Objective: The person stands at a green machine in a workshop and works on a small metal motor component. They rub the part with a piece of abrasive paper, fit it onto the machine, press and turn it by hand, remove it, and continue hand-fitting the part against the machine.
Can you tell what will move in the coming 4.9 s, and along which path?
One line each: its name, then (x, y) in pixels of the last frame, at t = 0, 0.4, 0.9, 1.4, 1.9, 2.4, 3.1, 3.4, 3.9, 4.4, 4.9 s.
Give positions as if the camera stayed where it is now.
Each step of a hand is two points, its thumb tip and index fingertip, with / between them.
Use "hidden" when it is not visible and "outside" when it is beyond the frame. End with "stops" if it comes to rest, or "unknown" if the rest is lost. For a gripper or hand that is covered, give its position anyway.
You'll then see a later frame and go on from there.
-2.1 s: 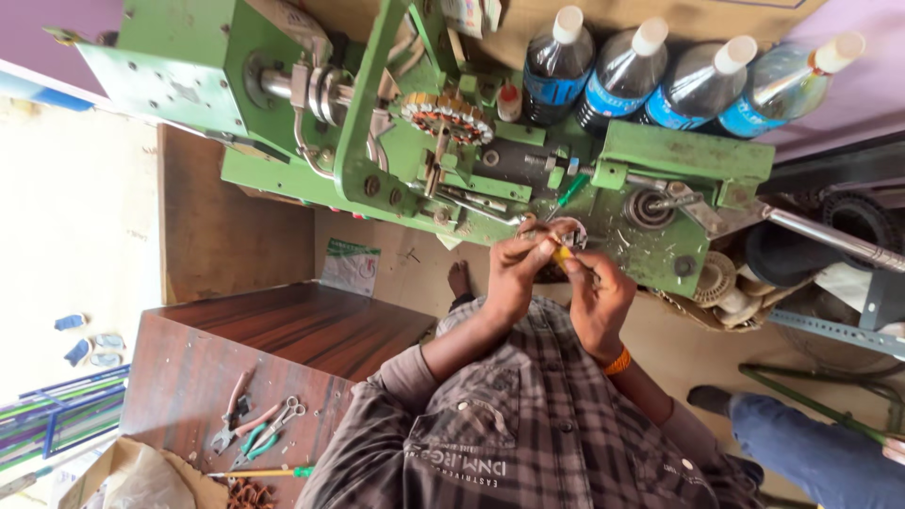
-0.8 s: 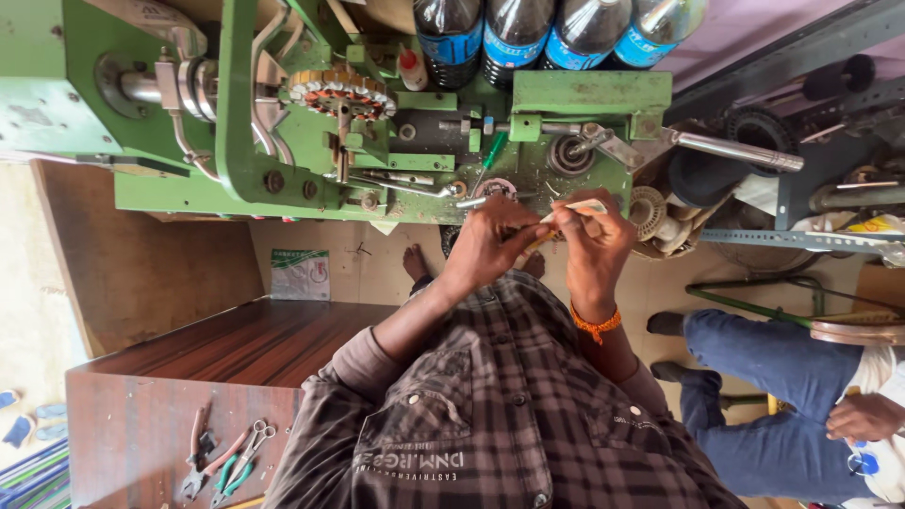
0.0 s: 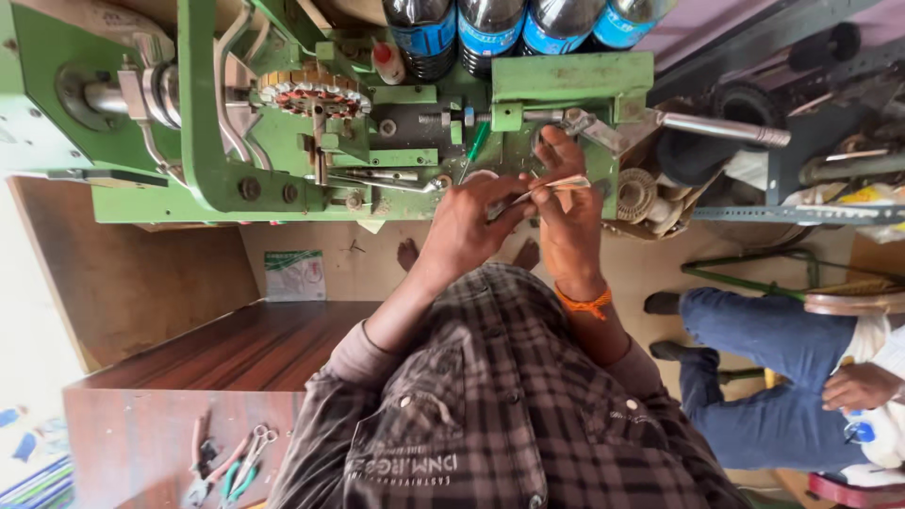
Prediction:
small yellow packet: (552, 188) (631, 175) (544, 192) (528, 217) (512, 207) (515, 209) (502, 227) (490, 227) (488, 231) (484, 250) (489, 245)
left hand: (528, 214)/(526, 186) (518, 260)/(532, 252) (519, 241)/(535, 238) (526, 225)/(532, 204) (526, 215)/(519, 194) (503, 222)/(501, 207) (485, 220)/(486, 219) (477, 219)/(477, 205) (480, 224)/(485, 215) (467, 250)/(479, 244) (487, 240)/(486, 233)
right hand: (533, 195)/(534, 188) (663, 156)/(663, 147) (529, 199)/(533, 200) (545, 196)/(525, 187) (534, 216)/(536, 197) (533, 210)/(533, 193) (523, 223)/(519, 220) (506, 233)/(510, 218) (499, 235)/(502, 222) (500, 245)/(500, 236) (501, 246)/(503, 240)

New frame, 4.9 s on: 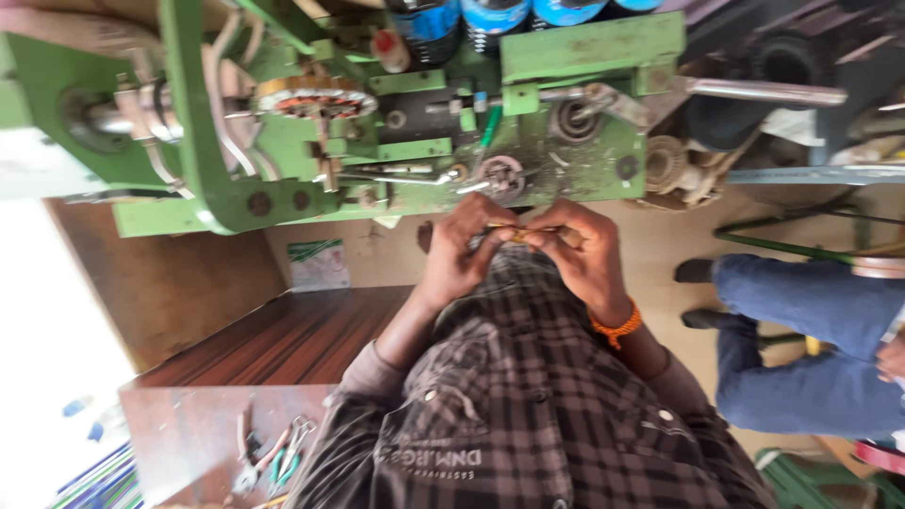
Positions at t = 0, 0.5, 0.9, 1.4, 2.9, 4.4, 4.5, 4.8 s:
small yellow packet: (518, 235) (518, 237) (512, 211) (508, 206) (520, 229) (511, 241) (510, 244) (511, 251)
left hand: (516, 231)/(514, 223) (506, 219)/(523, 220) (497, 207)/(471, 186) (495, 222)/(498, 203) (507, 238)/(508, 226) (516, 258)/(514, 228) (514, 261)/(513, 232) (509, 259)/(510, 240)
right hand: (530, 234)/(532, 228) (542, 238)/(537, 231) (529, 211)/(526, 203) (526, 224)/(511, 215) (524, 236)/(530, 205) (520, 243)/(531, 242) (522, 245)/(531, 243) (525, 255)/(521, 242)

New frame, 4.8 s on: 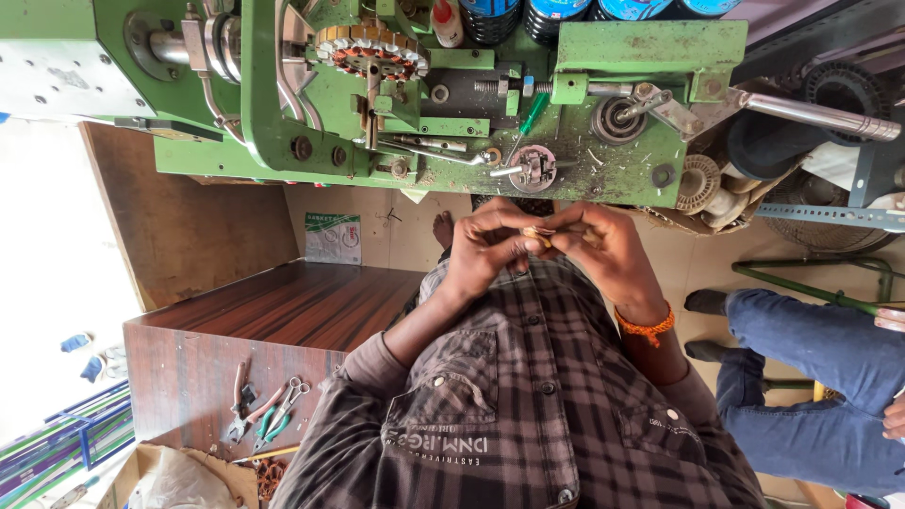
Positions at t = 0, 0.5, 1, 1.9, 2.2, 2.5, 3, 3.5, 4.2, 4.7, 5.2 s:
small yellow packet: (537, 235) (528, 240) (531, 232) (553, 236) (564, 234) (565, 257) hidden hidden hidden hidden hidden
left hand: (535, 243)/(538, 224) (530, 244)/(534, 232) (531, 235)/(530, 227) (541, 245)/(537, 229) (559, 249)/(553, 219) (547, 249)/(555, 256) (572, 467)/(556, 466) (536, 473)/(532, 464) (548, 202)/(538, 158) (542, 204)/(545, 169) (543, 197)/(536, 166)
right hand: (551, 241)/(549, 227) (547, 243)/(547, 240) (544, 235)/(552, 216) (556, 244)/(552, 229) (581, 228)/(582, 228) (572, 242)/(577, 235) (678, 491)/(692, 482) (674, 257)/(664, 256) (565, 163)/(556, 166) (554, 169)/(552, 160) (553, 187)/(546, 197)

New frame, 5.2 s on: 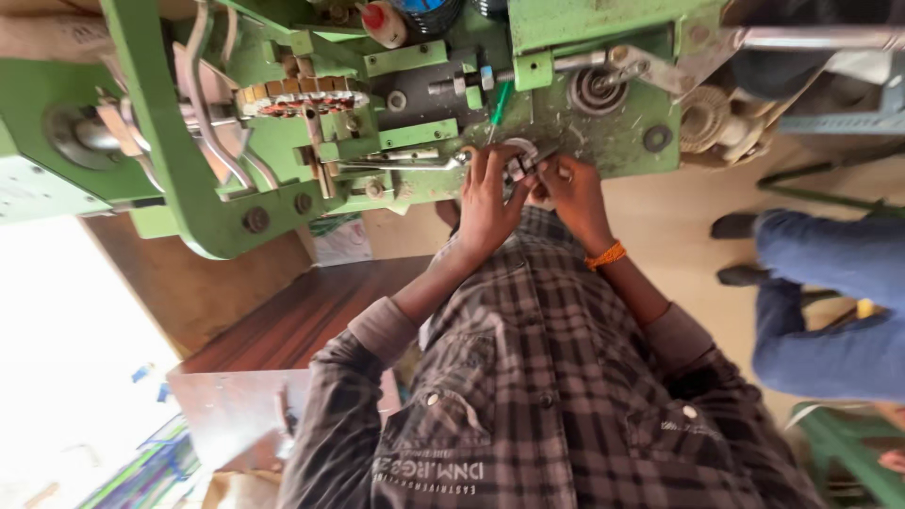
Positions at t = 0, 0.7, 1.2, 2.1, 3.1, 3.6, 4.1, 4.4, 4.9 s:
left hand: (529, 179)/(514, 149) (520, 192)/(535, 159) (505, 188)/(530, 173) (522, 186)/(530, 158) (517, 185)/(525, 163) (515, 193)/(526, 174) (519, 195)/(528, 172) (523, 194)/(526, 170) (521, 192)/(521, 170)
right hand: (539, 162)/(535, 173) (542, 162)/(540, 172) (527, 152)/(525, 147) (557, 167)/(555, 155) (602, 158)/(592, 151) (529, 157)/(524, 155) (547, 168)/(541, 144) (554, 159)/(555, 145) (535, 163)/(536, 168)

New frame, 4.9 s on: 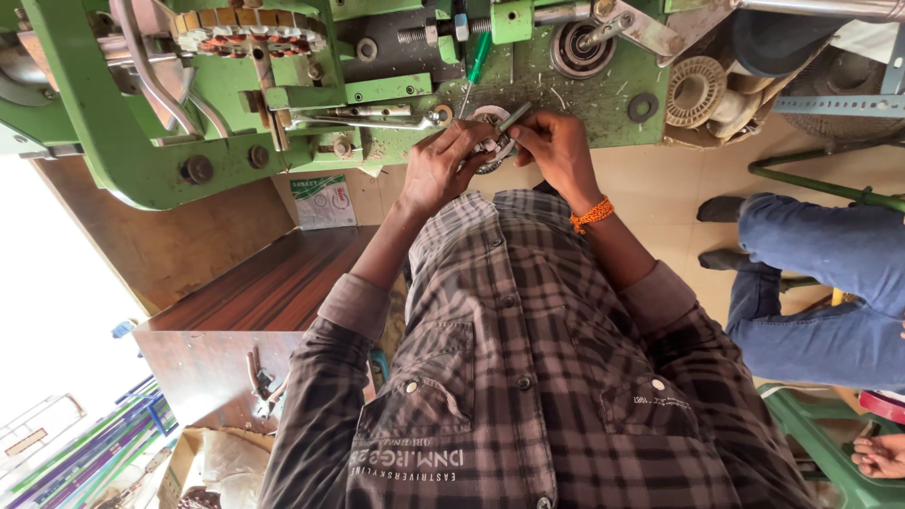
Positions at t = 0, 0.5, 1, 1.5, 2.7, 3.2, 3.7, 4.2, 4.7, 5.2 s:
small yellow packet: hidden hidden hidden hidden (515, 138) (557, 127) (520, 142) stops
right hand: (510, 125)/(511, 132) (523, 124)/(513, 106) (618, 318)/(605, 339) (713, 503)/(738, 483) (510, 137)/(515, 132) (554, 134)/(557, 119) (514, 144)/(526, 127) (516, 144)/(523, 134) stops

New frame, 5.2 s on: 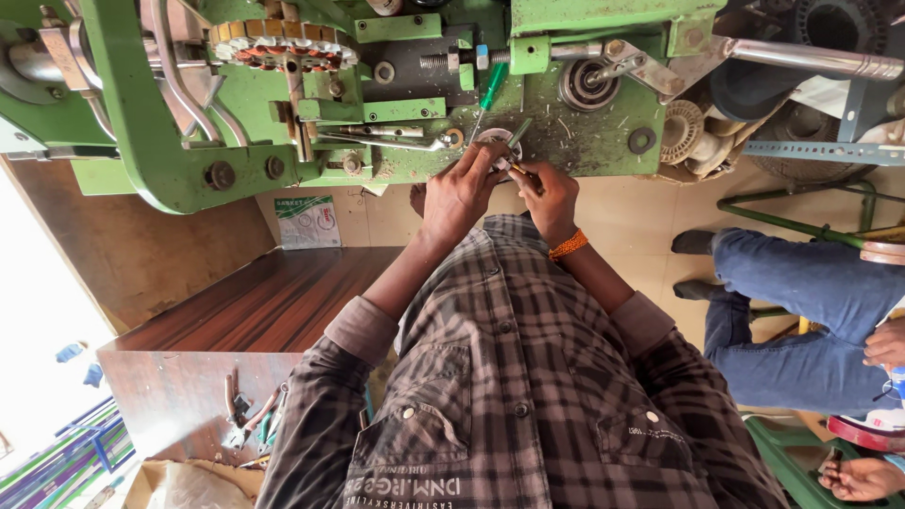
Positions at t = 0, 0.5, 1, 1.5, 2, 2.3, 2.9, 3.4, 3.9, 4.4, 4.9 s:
small yellow packet: (519, 171) (512, 175) (513, 176) (502, 176) (508, 177) (504, 173) (497, 173) hidden hidden hidden hidden
left hand: (504, 173)/(501, 151) (501, 173)/(498, 152) (495, 177)/(497, 155) (489, 172)/(490, 150) (493, 179)/(493, 158) (494, 178)/(491, 153) (491, 176)/(497, 154) (487, 195)/(487, 132) (497, 184)/(498, 146) (498, 176)/(493, 138) (494, 179)/(485, 139)
right hand: (507, 167)/(517, 161) (510, 177)/(514, 164) (506, 174)/(511, 166) (503, 175)/(509, 172) (504, 189)/(511, 172) (506, 181)/(510, 173) (497, 179)/(502, 173) (525, 164)/(523, 137) (539, 155)/(531, 152) (512, 142)/(505, 149) (496, 146)/(493, 156)

